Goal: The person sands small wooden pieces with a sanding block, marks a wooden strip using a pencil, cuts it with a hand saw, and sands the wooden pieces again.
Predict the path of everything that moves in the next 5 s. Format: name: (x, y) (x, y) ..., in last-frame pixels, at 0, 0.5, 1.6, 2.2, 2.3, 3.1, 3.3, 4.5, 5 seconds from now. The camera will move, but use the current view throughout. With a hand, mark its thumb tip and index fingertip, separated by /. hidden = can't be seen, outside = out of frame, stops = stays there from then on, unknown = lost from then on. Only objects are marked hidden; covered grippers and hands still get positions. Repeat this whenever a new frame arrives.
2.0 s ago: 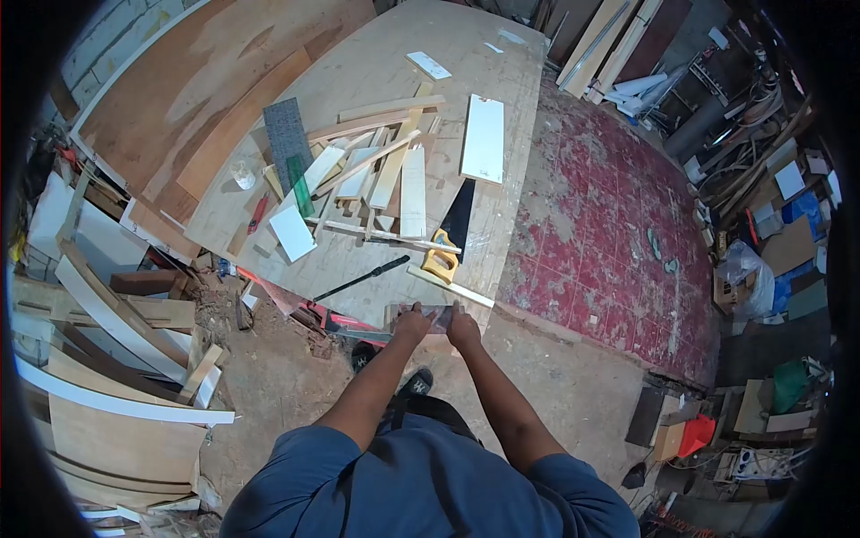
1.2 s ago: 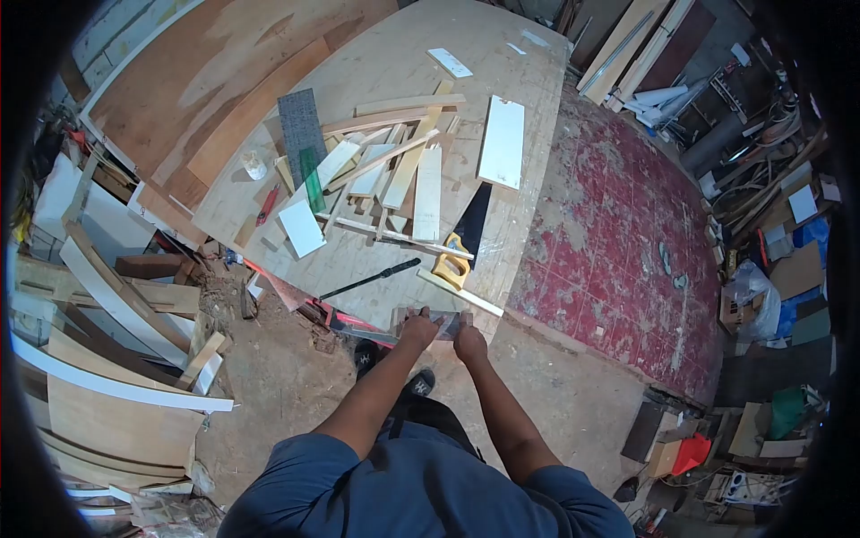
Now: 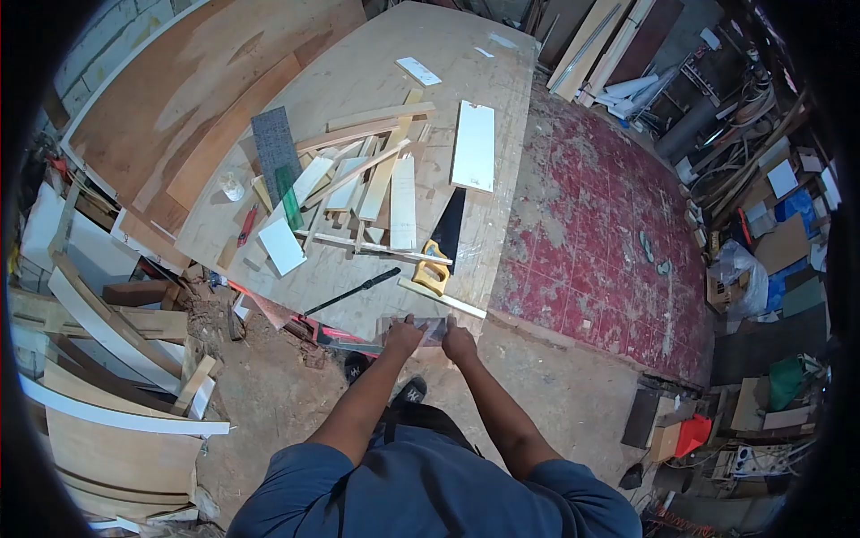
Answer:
small light wooden strip: (451, 330) (455, 365) (447, 333) (452, 295) (453, 295) (448, 290) (448, 291) (469, 301) (470, 299)
left hand: (423, 333)/(427, 323) (412, 334)/(423, 317) (450, 305)/(449, 291) (435, 271)/(438, 242) (435, 270)/(437, 237) (429, 276)/(425, 249) (430, 276)/(427, 252) (463, 278)/(465, 260) (463, 281)/(464, 262)
right hand: (449, 332)/(450, 332) (442, 366)/(440, 365) (459, 322)/(441, 316) (452, 294)/(439, 283) (447, 295)/(439, 279) (437, 305)/(450, 286) (439, 307)/(452, 289) (456, 307)/(483, 265) (455, 306)/(483, 266)

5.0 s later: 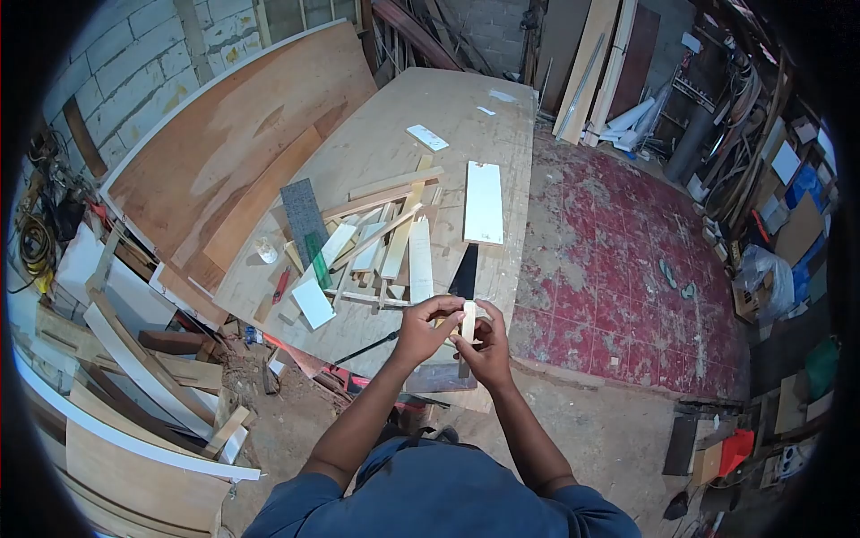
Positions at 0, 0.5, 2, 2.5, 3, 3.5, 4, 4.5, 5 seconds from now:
small light wooden strip: (468, 331) (466, 335) (468, 374) (477, 404) (474, 383) (470, 361) (473, 392) (475, 386) (463, 373)
left hand: (460, 315)/(461, 300) (458, 320)/(460, 305) (426, 387)/(436, 370) (430, 376)/(435, 370) (432, 378)/(434, 374) (434, 377)/(435, 375) (431, 379)/(433, 377) (431, 379)/(434, 377) (443, 360)/(451, 350)
right hand: (455, 338)/(477, 302) (453, 343)/(473, 308) (466, 380)/(467, 370) (468, 408)/(470, 408) (468, 367)/(472, 363) (468, 370)/(471, 365) (463, 389)/(463, 388) (470, 389)/(469, 385) (468, 380)/(461, 367)

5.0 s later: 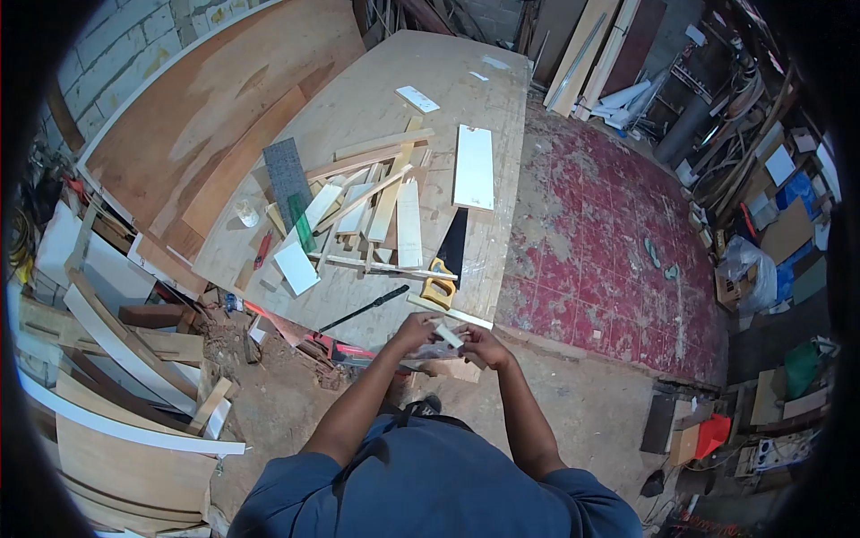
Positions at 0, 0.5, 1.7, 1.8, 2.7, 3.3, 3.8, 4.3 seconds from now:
small light wooden strip: (454, 342) (452, 334) (469, 326) (468, 334) (459, 336) (461, 351) (463, 367) (457, 335)
left hand: (434, 328)/(442, 317) (438, 315)/(440, 300) (446, 358)/(446, 344) (432, 356)/(435, 339) (426, 342)/(422, 338) stops
right hand: (460, 349)/(453, 335) (451, 336)/(450, 318) (468, 319)/(474, 305) (463, 334)/(467, 317) (458, 340)/(457, 334) (457, 360)/(460, 349) (459, 352)/(458, 344) (455, 343)/(458, 332)

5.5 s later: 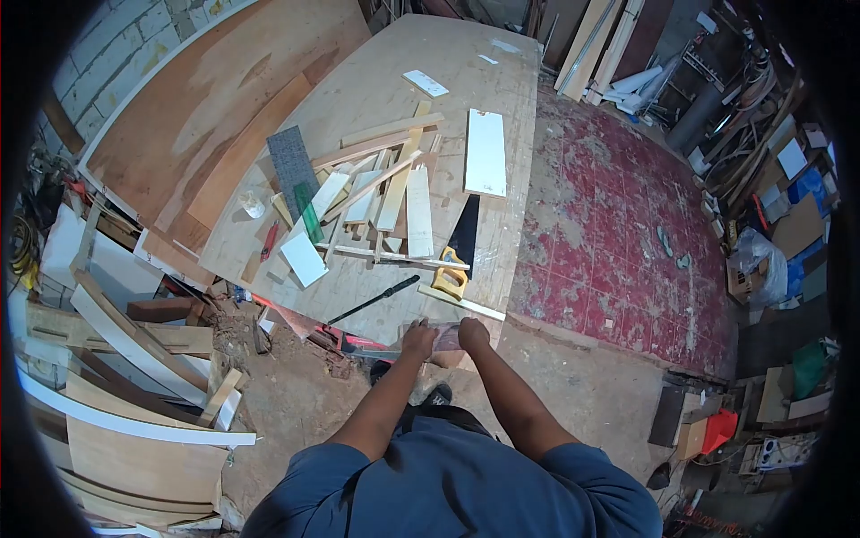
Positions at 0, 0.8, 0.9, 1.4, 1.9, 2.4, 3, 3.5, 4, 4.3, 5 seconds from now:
small light wooden strip: hidden (470, 332) (471, 334) (473, 348) (479, 372) (469, 330) (472, 325) (471, 341) (476, 370) (465, 324) (480, 350)
left hand: (436, 335)/(433, 332) (437, 335)/(432, 333) (436, 331)/(430, 330) (436, 330)/(431, 332) (438, 333)/(432, 335) (436, 333)/(431, 333) (438, 333)/(430, 331) (438, 332)/(431, 332) (437, 330)/(429, 330) (437, 331)/(430, 332) (457, 325)/(458, 316)
right hand: (465, 330)/(464, 330) (467, 338)/(471, 329) (465, 341)/(469, 333) (464, 346)/(469, 337) (472, 379)/(475, 381) (464, 337)/(468, 329) (468, 334)/(471, 321) (462, 339)/(464, 331) (466, 367)/(468, 368) (466, 331)/(467, 324) (480, 341)/(476, 334)

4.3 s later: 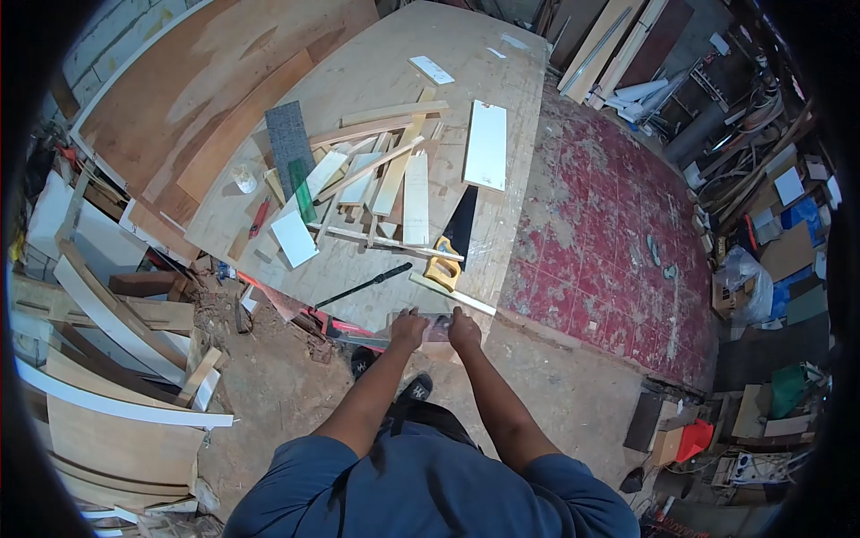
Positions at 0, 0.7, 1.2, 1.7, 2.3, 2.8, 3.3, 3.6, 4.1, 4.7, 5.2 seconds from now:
small light wooden strip: (457, 316) (474, 344) (472, 340) (469, 350) (474, 343) (466, 329) (466, 362) (464, 316) (463, 319) (470, 354) (465, 333)
left hand: (427, 322)/(419, 322) (449, 317)/(452, 308) (465, 313)/(471, 312) (465, 323)/(460, 316) (455, 315)/(451, 303) (434, 334)/(442, 316) (435, 331)/(442, 314) (436, 328)/(441, 315) (436, 332)/(442, 314) stops
right hand: (457, 323)/(459, 316) (474, 335)/(470, 327) (474, 327)/(465, 323) (473, 325)/(462, 328) (476, 327)/(479, 312) (468, 334)/(468, 319) (462, 343)/(460, 337) (461, 323)/(464, 313) (461, 335)/(463, 333) (465, 351)/(464, 350) (466, 336)/(468, 327)

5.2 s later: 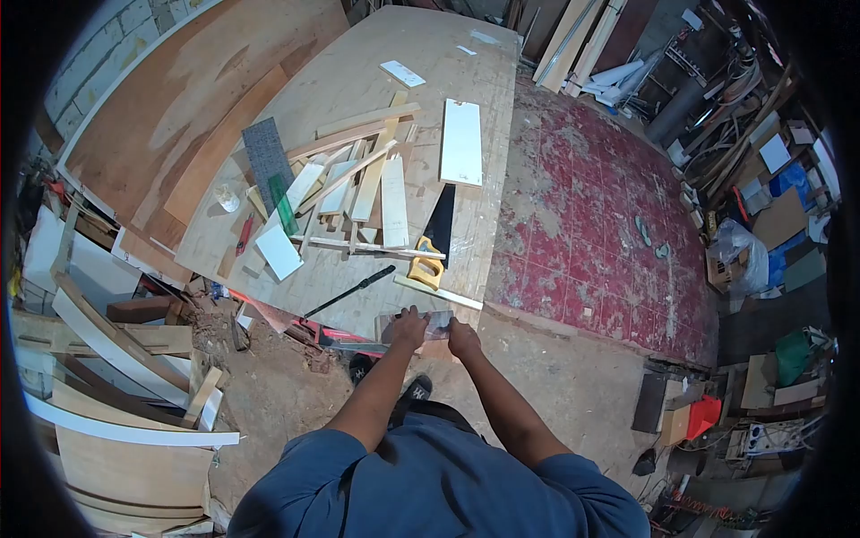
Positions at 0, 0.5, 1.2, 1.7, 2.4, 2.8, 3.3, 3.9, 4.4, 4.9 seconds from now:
small light wooden strip: (453, 330) (448, 318) (452, 325) (447, 311) (448, 310) (453, 359) (445, 317) (445, 307) (449, 350) (459, 373)
right hand: (454, 332)/(455, 324) (445, 325)/(449, 315) (447, 333)/(453, 320) (442, 319)/(446, 308) (443, 323)/(446, 313) (446, 349)/(446, 348) (441, 323)/(445, 314) (441, 317)/(445, 309) (441, 344)/(443, 346) (456, 380)/(457, 382)

